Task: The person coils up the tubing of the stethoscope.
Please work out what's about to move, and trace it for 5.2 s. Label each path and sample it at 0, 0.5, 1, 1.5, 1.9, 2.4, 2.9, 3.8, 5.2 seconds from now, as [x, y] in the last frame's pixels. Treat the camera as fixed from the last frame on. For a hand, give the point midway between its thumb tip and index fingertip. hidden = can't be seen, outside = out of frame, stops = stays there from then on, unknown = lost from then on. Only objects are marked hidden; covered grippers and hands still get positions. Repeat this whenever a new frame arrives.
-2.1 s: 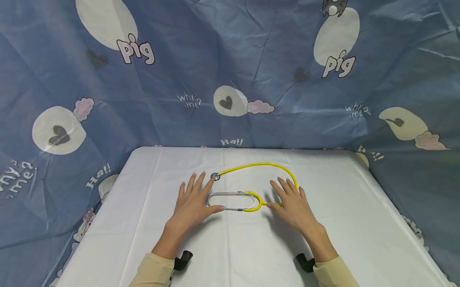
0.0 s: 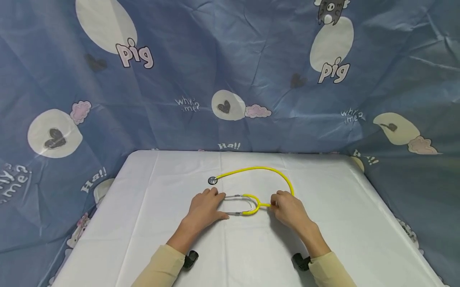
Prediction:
yellow stethoscope: [252, 195] [252, 190] [251, 187] [251, 185] [251, 186] [252, 188] [249, 190] [247, 193] [246, 205]
left hand: [222, 207] [223, 204] [224, 202] [228, 199] [230, 197] [232, 195] [232, 196] [229, 200] [232, 216]
right hand: [267, 208] [267, 202] [264, 198] [261, 199] [256, 203] [252, 208] [249, 213] [243, 215] [240, 202]

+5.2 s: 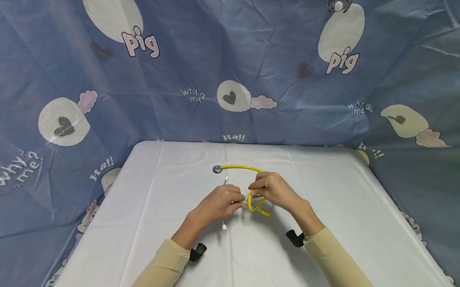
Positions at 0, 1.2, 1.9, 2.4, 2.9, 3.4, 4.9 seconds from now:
yellow stethoscope: [251, 196] [257, 193] [254, 185] [251, 183] [252, 183] [248, 183] [251, 194]
left hand: [237, 207] [247, 201] [242, 190] [240, 187] [241, 185] [235, 185] [239, 198]
right hand: [245, 193] [253, 185] [253, 191] [250, 194] [250, 194] [249, 202] [250, 192]

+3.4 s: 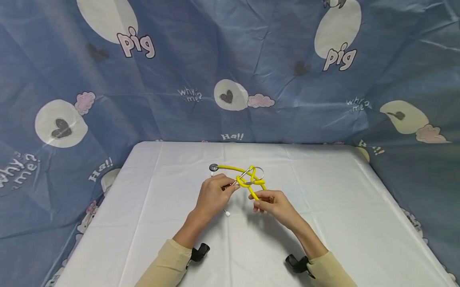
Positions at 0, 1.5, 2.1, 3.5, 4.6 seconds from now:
yellow stethoscope: [245, 182] [248, 193] [253, 201] [250, 184] [244, 185]
left hand: [233, 184] [236, 197] [242, 207] [239, 186] [230, 187]
right hand: [246, 201] [247, 191] [249, 184] [252, 192] [252, 202]

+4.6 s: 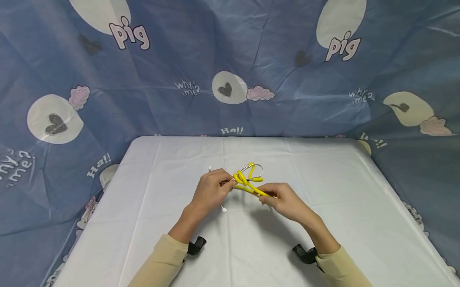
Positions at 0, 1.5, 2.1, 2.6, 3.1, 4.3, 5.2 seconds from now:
yellow stethoscope: [243, 181] [252, 197] [256, 196] [250, 180] [248, 179] [247, 186] [255, 198]
left hand: [229, 183] [239, 201] [243, 200] [236, 186] [234, 183] [233, 192] [241, 202]
right hand: [252, 198] [245, 174] [250, 179] [254, 184] [251, 189] [254, 192] [250, 183]

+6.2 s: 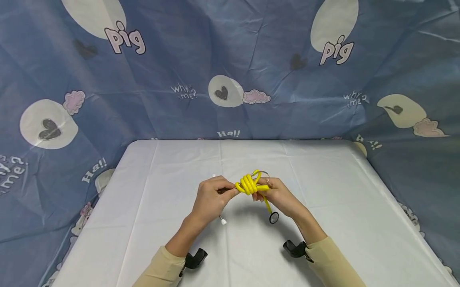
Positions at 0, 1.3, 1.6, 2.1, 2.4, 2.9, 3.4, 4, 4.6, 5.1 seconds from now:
right hand: [249, 191] [248, 209] [251, 205] [252, 199] [252, 196] [253, 194] [253, 192] [252, 181] stops

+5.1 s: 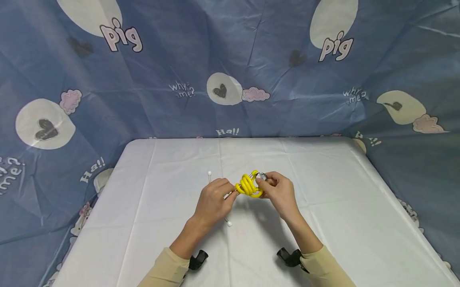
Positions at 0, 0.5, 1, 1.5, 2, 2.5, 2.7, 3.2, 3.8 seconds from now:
left hand: [232, 193] [232, 195] [231, 193] [231, 192] [229, 189] [229, 186] [230, 185] [231, 180] [232, 181]

